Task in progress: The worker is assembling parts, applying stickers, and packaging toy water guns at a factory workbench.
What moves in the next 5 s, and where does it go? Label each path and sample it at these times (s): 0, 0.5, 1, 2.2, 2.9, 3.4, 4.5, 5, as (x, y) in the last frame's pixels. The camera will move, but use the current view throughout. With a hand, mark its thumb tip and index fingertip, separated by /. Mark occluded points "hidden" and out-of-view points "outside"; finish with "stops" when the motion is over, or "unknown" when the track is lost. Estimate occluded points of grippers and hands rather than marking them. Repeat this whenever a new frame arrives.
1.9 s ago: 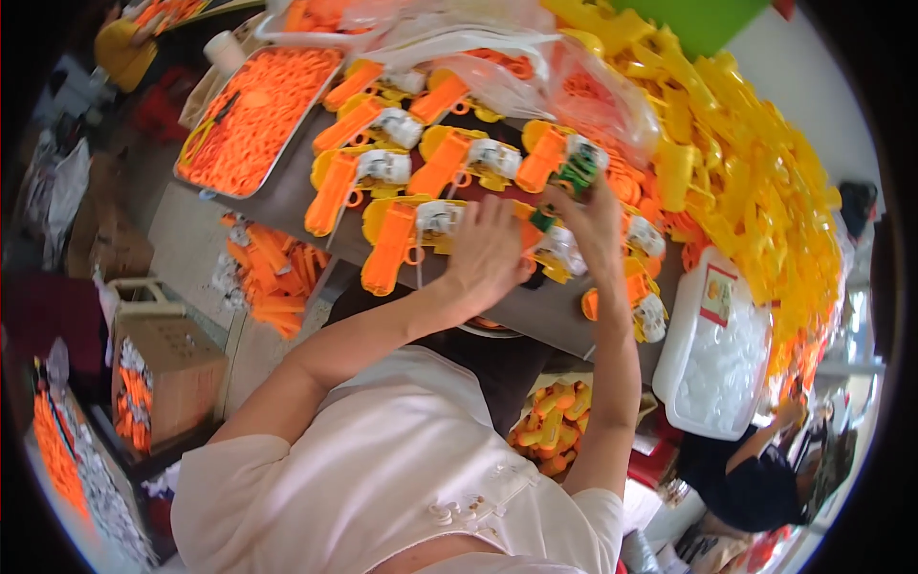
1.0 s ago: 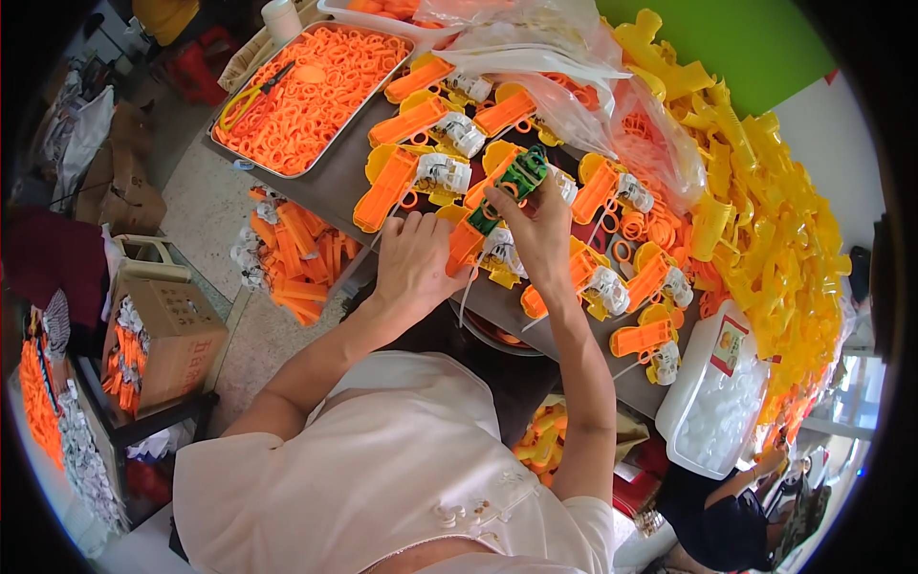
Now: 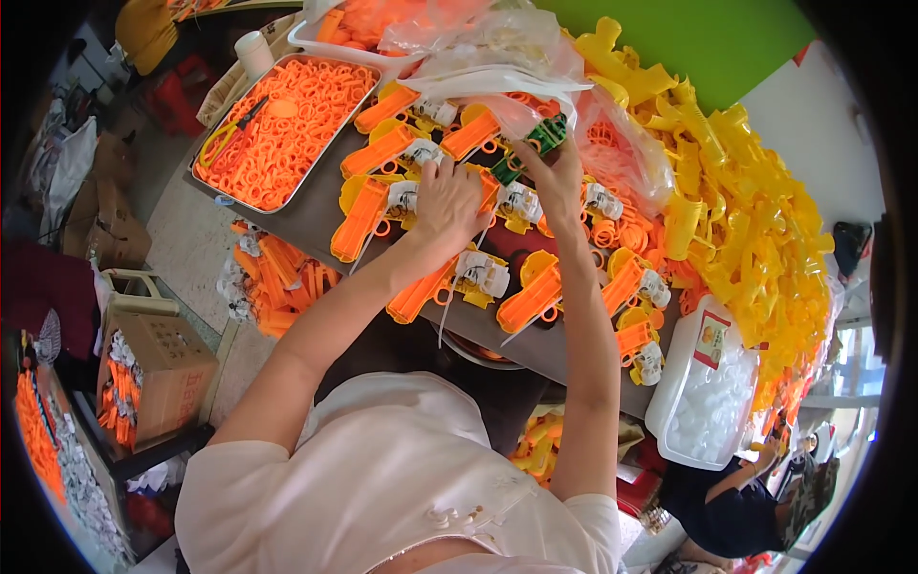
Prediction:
green hand tool: (531, 148) (511, 138) (548, 146) (525, 94) (438, 126) (402, 140) (438, 97) (431, 100)
left hand: (484, 216)/(466, 185) (482, 212)/(467, 191) (491, 145)/(490, 123) (489, 158)/(480, 133) (378, 226)/(357, 184) (387, 226)/(363, 203) (396, 169)/(386, 141) (393, 168)/(387, 154)
right hand: (516, 145)/(532, 136) (498, 140)/(513, 135) (538, 137)/(542, 134) (514, 92)/(527, 89) (428, 122)/(438, 112) (381, 147)/(399, 134) (423, 94)/(444, 90) (414, 97)/(436, 93)

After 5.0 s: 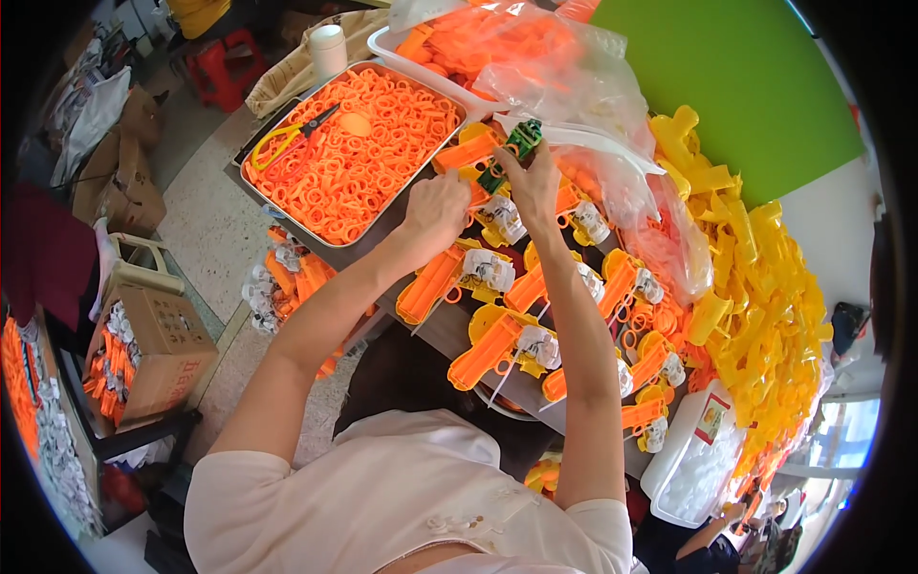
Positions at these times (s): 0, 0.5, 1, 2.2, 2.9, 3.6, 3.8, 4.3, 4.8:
green hand tool: (511, 155) (515, 144) (526, 114) (481, 108) (388, 143) stops
translucent white plastic cap: hidden hidden hidden hidden hidden (707, 516) (670, 493) (664, 486) (674, 489)
left hand: (456, 214)/(453, 199) (453, 209)/(450, 193) (469, 165)/(471, 159) (452, 129)/(462, 102) (541, 280)/(572, 270) (612, 445)/(618, 444) (620, 454)/(627, 452) (616, 455)/(623, 454) (606, 460)/(620, 459)
right hand: (495, 148)/(515, 148) (504, 136)/(517, 137) (514, 108)/(530, 105) (469, 131)/(486, 128) (692, 442)/(698, 444) (655, 502)/(661, 496) (614, 480)/(622, 461) (613, 473)/(617, 453) (609, 468)/(616, 456)

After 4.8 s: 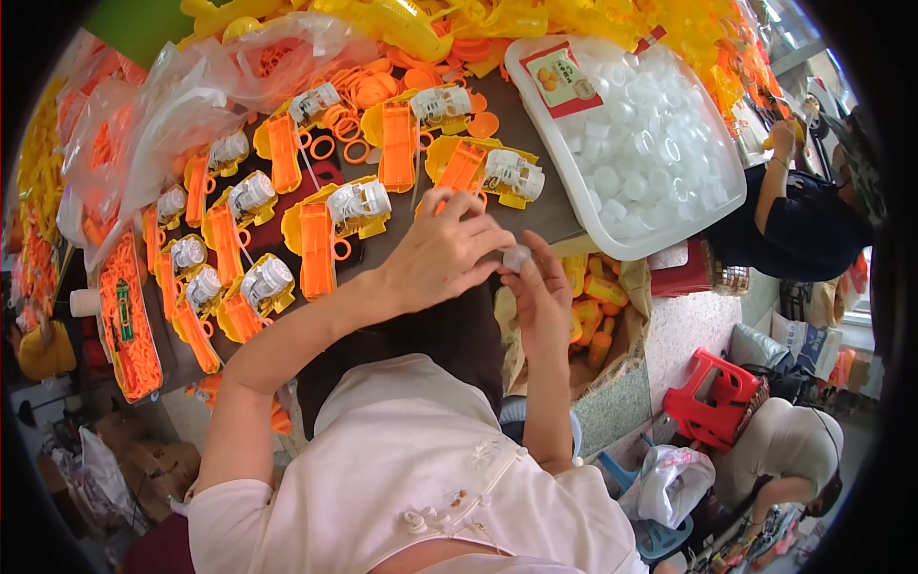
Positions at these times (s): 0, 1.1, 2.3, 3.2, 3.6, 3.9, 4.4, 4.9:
orange and yellow toy gun assembly: (480, 166) (485, 171) (450, 179) (459, 189) (454, 180) (454, 181) (451, 177) (448, 176)
translucent white plastic cap: (516, 258) (403, 257) (403, 257) (403, 257) (411, 280) (443, 249) (473, 243) hidden
left hand: (495, 266)/(506, 248) (471, 191)/(490, 174) (468, 176)/(486, 156) (459, 225)/(472, 189) (454, 255)/(459, 240) (467, 228)/(476, 210) (466, 225)/(492, 222) (459, 231)/(480, 218)
right hand: (523, 262)/(522, 240) (527, 231)/(554, 185) (471, 203)/(530, 143) (489, 194)/(501, 168) (489, 187)/(505, 166) (489, 187)/(502, 164) (490, 188)/(496, 164) (486, 189)/(494, 167)

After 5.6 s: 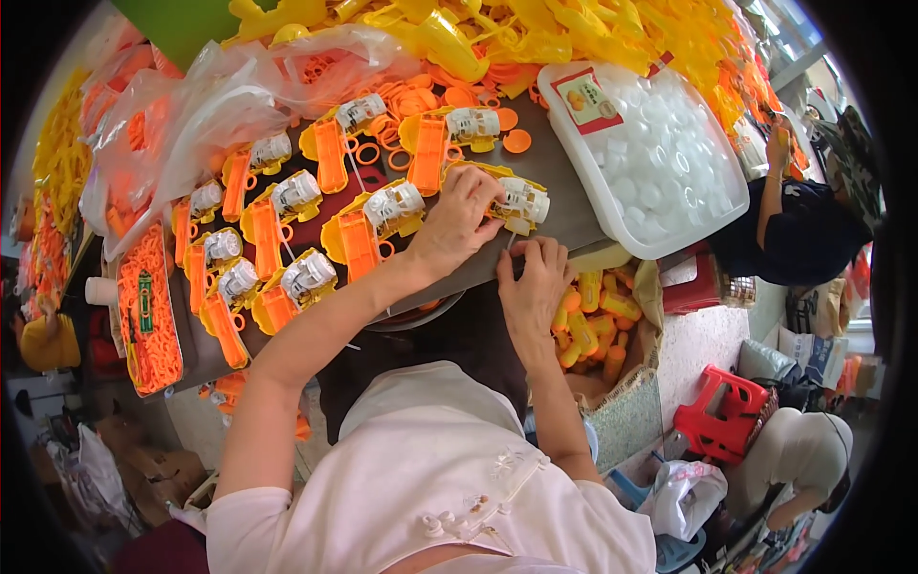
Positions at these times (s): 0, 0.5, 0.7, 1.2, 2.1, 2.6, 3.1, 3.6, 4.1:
orange and yellow toy gun assembly: (496, 195) (495, 199) (498, 199) (497, 194) (512, 174) stops
translucent white plastic cap: hidden hidden hidden hidden (469, 246) (438, 255) (445, 248) (435, 259) (428, 265)
left hand: (498, 223)/(501, 197) (499, 225)/(501, 212) (500, 227)/(503, 216) (477, 245)/(499, 218) (372, 308)/(378, 295) (402, 267)/(398, 260) (405, 266)/(398, 264) (421, 284)/(410, 265) (420, 281)/(415, 259)
right hand: (502, 257)/(518, 256) (498, 274)/(508, 274) (510, 275)/(520, 271) (676, 249)/(677, 248) (476, 253)/(472, 241) (447, 249)/(424, 237) (450, 246)/(453, 234) (432, 265)/(445, 245) (427, 273)/(430, 262)

